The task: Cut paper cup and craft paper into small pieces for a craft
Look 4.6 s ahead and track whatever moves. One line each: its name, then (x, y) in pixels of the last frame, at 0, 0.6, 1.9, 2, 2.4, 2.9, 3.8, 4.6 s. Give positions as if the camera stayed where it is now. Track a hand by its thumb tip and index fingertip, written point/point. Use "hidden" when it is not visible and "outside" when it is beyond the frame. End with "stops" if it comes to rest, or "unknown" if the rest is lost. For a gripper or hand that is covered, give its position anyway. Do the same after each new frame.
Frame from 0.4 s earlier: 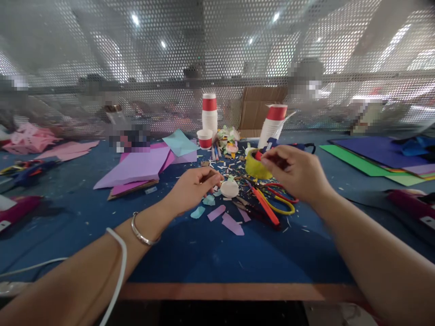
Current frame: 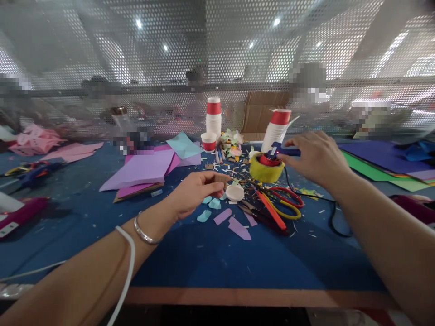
blue hot glue gun: (283, 151) (284, 154) (271, 153) (271, 153) (269, 155) (268, 156) (269, 154) (294, 146)
small brown cardboard piece: (221, 179) (217, 174) (230, 184) (230, 184) (230, 184) (229, 184) (227, 181) (226, 174)
left hand: (227, 186)/(230, 183) (223, 175)/(223, 175) (229, 185)/(226, 179) (229, 185)/(226, 179) (228, 184)/(225, 179) (227, 184)/(224, 179) (225, 179)/(220, 176) (222, 178)/(219, 171)
right hand: (282, 155)/(286, 149) (284, 162)/(287, 150) (272, 163)/(275, 152) (272, 164)/(275, 153) (272, 165)/(273, 153) (271, 165)/(273, 153) (270, 163)/(274, 151) (293, 154)/(299, 143)

